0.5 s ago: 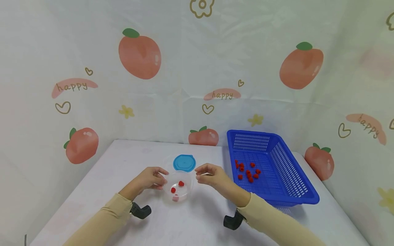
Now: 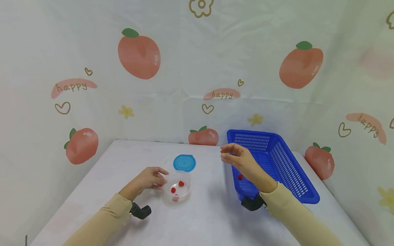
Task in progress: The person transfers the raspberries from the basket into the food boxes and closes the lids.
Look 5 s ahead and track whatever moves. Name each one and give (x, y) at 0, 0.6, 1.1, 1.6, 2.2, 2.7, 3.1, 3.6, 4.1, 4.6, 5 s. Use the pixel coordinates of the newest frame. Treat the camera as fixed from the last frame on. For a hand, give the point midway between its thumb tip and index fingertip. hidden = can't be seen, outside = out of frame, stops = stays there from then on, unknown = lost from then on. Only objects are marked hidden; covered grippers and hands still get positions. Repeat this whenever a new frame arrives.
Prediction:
red raspberry: (258, 171) (258, 171) (258, 171) (258, 171) (258, 170) (258, 171) (258, 170) (254, 163) (251, 150) (243, 144) (230, 147)
right hand: (219, 154) (243, 141) (255, 155) (255, 168) (257, 173) (257, 174) (257, 174) (255, 166) (250, 151) (241, 145) (227, 149)

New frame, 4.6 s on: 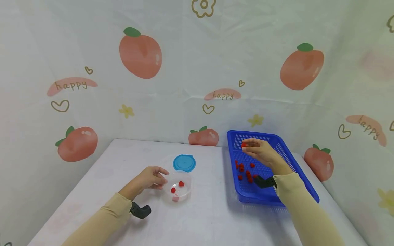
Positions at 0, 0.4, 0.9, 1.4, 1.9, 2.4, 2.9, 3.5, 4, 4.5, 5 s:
red raspberry: (244, 145) (231, 148) (215, 156) (199, 170) (193, 177) (191, 179) (190, 179) (187, 183) (178, 188) stops
right hand: (242, 146) (228, 150) (212, 158) (195, 171) (189, 178) (187, 181) stops

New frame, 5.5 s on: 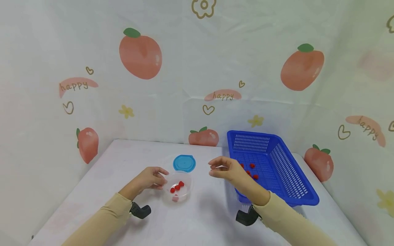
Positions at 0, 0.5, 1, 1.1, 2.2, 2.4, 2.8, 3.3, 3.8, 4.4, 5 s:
red raspberry: (255, 177) (255, 177) (255, 177) (255, 177) (255, 177) (255, 176) (255, 176) (252, 164) (253, 148) (247, 147) (226, 154)
right hand: (207, 170) (235, 145) (250, 146) (250, 150) (255, 176) (254, 177) (254, 179) (251, 167) (251, 150) (245, 149) (224, 155)

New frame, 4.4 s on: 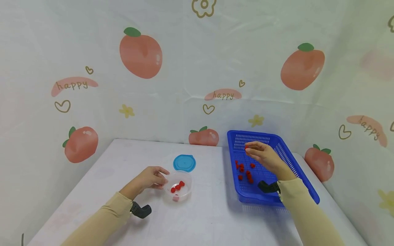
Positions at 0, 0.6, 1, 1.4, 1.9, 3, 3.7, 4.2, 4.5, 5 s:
red raspberry: (247, 147) (226, 153) (208, 164) (196, 173) (191, 178) (189, 179) (186, 187) stops
right hand: (245, 149) (224, 154) (205, 165) (193, 174) (187, 179) (185, 180) (186, 180) (186, 180) (186, 180) (190, 179)

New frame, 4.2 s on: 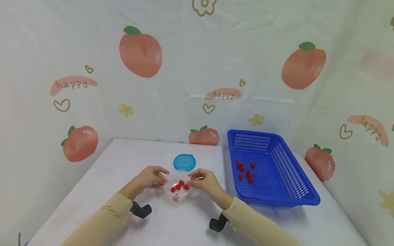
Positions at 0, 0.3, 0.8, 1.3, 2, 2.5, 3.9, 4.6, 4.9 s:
red raspberry: (248, 172) (248, 172) (248, 172) (248, 172) (248, 172) (248, 172) (248, 169) (250, 146) (247, 140)
right hand: (186, 180) (186, 180) (190, 179) (214, 160) (245, 149) (247, 165) (248, 171) (247, 147) (244, 142)

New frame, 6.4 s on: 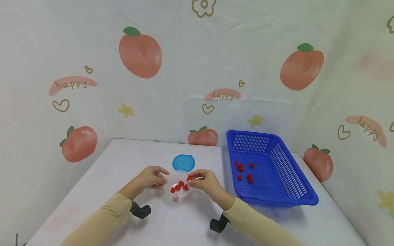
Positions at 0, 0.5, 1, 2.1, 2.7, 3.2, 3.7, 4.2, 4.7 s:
red raspberry: (189, 178) (188, 178) (187, 179) (175, 184) stops
right hand: (186, 180) (185, 181) (184, 181) (184, 181) (184, 181) (185, 179) (190, 175) (225, 150) (245, 146)

